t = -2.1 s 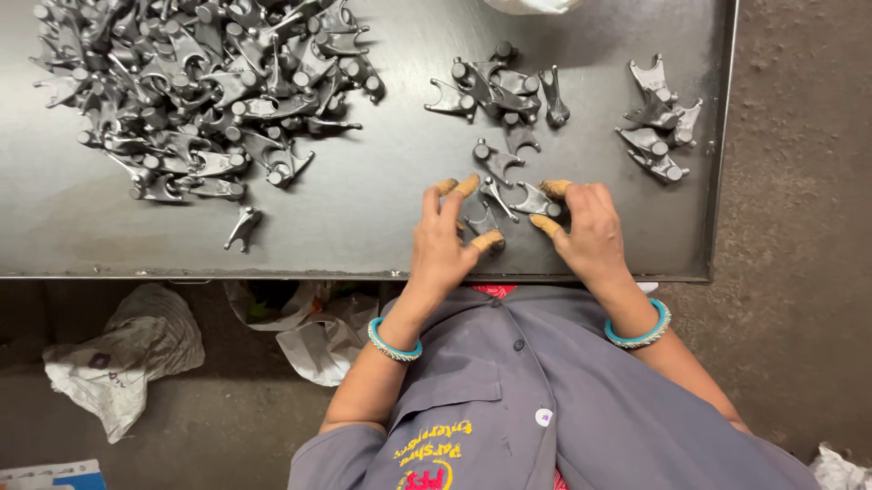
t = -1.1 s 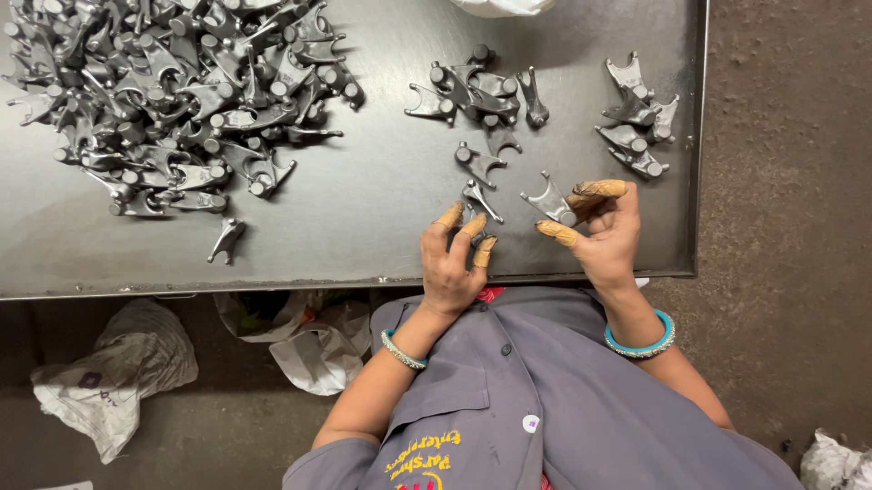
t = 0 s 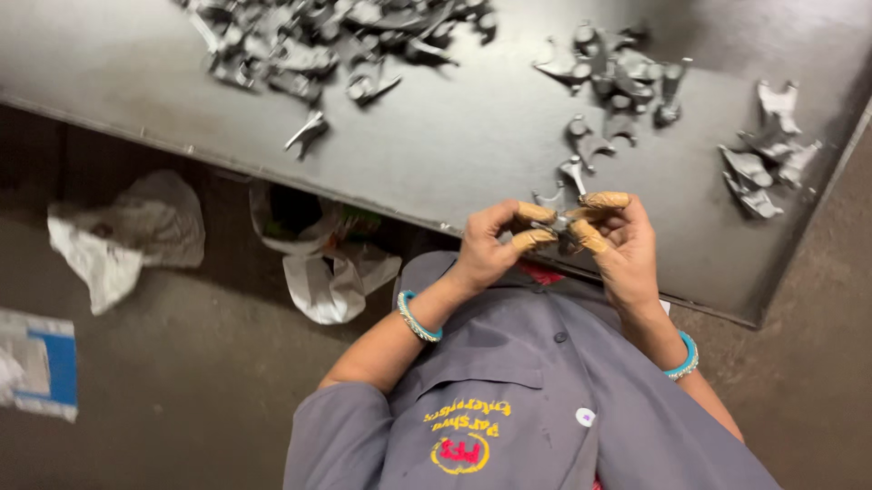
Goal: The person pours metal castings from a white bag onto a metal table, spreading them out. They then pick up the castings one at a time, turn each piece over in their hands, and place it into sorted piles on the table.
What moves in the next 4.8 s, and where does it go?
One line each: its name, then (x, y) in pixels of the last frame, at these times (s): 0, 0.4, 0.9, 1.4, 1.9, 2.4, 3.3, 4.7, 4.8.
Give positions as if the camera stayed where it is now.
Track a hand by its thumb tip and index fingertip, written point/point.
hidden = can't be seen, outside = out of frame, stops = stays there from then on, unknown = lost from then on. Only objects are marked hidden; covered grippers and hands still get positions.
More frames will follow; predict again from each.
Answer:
grey metal fork casting: (559, 222) (284, 215) (269, 314) hidden hidden hidden hidden hidden hidden
grey metal fork casting: (558, 209) (566, 205) (565, 205) (573, 217) (598, 212) (577, 201) hidden hidden hidden
grey metal fork casting: (574, 174) (574, 174) (574, 174) (574, 174) (574, 174) (574, 174) hidden (616, 198) (618, 201)
left hand: (541, 235)/(544, 216) (284, 221)/(273, 219) (249, 301)/(241, 308) (219, 202)/(222, 203) (575, 191)/(585, 176) (559, 198)/(555, 189) unknown
right hand: (577, 224)/(592, 200) (560, 239)/(575, 211) (589, 236)/(595, 223) (582, 232)/(606, 206) (610, 232)/(636, 205) (604, 198)/(589, 190) (567, 178)/(579, 147) (637, 217)/(655, 169) (636, 213)/(649, 172)

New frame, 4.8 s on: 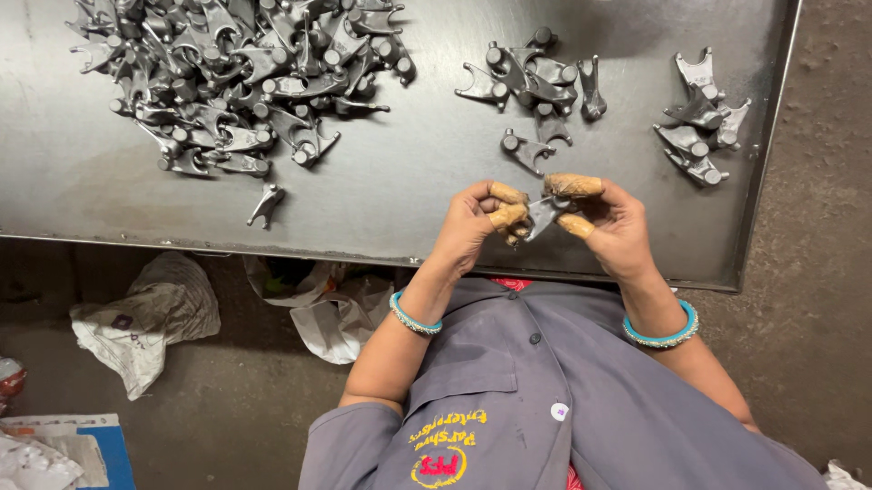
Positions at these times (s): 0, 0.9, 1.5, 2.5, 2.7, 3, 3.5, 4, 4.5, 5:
grey metal fork casting: (526, 150) (526, 150) (534, 156) (603, 30) hidden hidden hidden hidden hidden hidden
grey metal fork casting: (553, 127) (553, 127) (553, 127) (553, 127) (556, 129) (567, 159) (573, 193) (557, 203) (566, 227) hidden
grey metal fork casting: (482, 86) (482, 86) (477, 77) (504, 148) (510, 153) (520, 163) (516, 173) (512, 183) (507, 193) (505, 200)
grey metal fork casting: (510, 71) (510, 71) (510, 67) hidden hidden hidden hidden (542, 182) stops
grey metal fork casting: (549, 94) (549, 94) (544, 92) hidden hidden hidden (540, 159) stops
left hand: (517, 208)/(518, 200) (493, 177)/(485, 176) (504, 104)/(526, 65) (505, 156)/(519, 131) (506, 155)/(518, 130) (518, 166)/(523, 140) (550, 215)/(541, 189) (535, 205)/(532, 200) (520, 212)/(515, 203) (523, 222)/(500, 189)
right hand: (562, 221)/(564, 182) (544, 198)/(553, 183) (518, 173)/(536, 143) (581, 140)/(602, 91) (542, 149)/(566, 106) (561, 175)/(585, 140) (600, 188)/(597, 153) (589, 189)/(569, 200) (562, 217)/(557, 224) (547, 192)/(574, 144)

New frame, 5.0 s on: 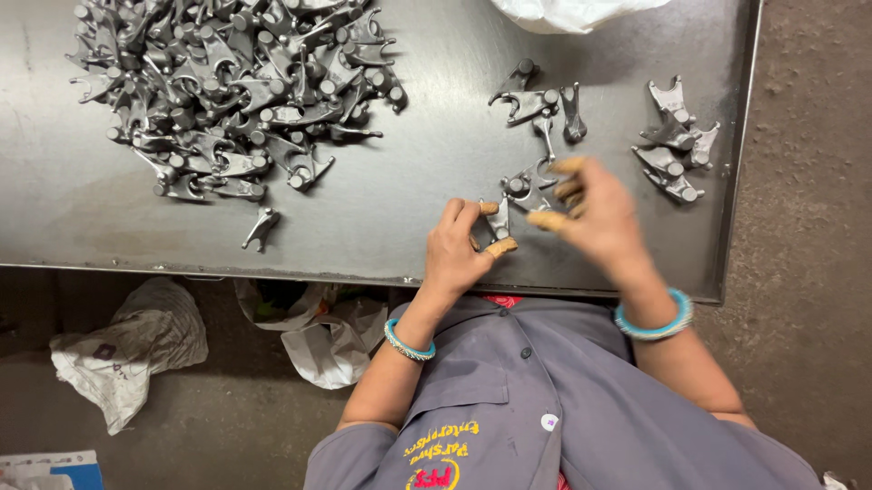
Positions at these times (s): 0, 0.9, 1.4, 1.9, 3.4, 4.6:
grey metal fork casting: (497, 220) (495, 217) (494, 218) (514, 204) (529, 197) (535, 217)
grey metal fork casting: (531, 203) (537, 226) hidden hidden hidden hidden
grey metal fork casting: (530, 180) (530, 180) (517, 183) (549, 214) hidden hidden
left hand: (514, 242)/(492, 210) (511, 244)/(501, 217) (501, 249)/(499, 218) (521, 238)/(516, 204) (487, 217)/(490, 207) (505, 217)/(506, 216)
right hand: (537, 213)/(561, 167) (561, 230)/(553, 222) (524, 202)/(516, 157) (570, 224)/(584, 180) (520, 203)/(547, 165) (567, 203)/(541, 205)

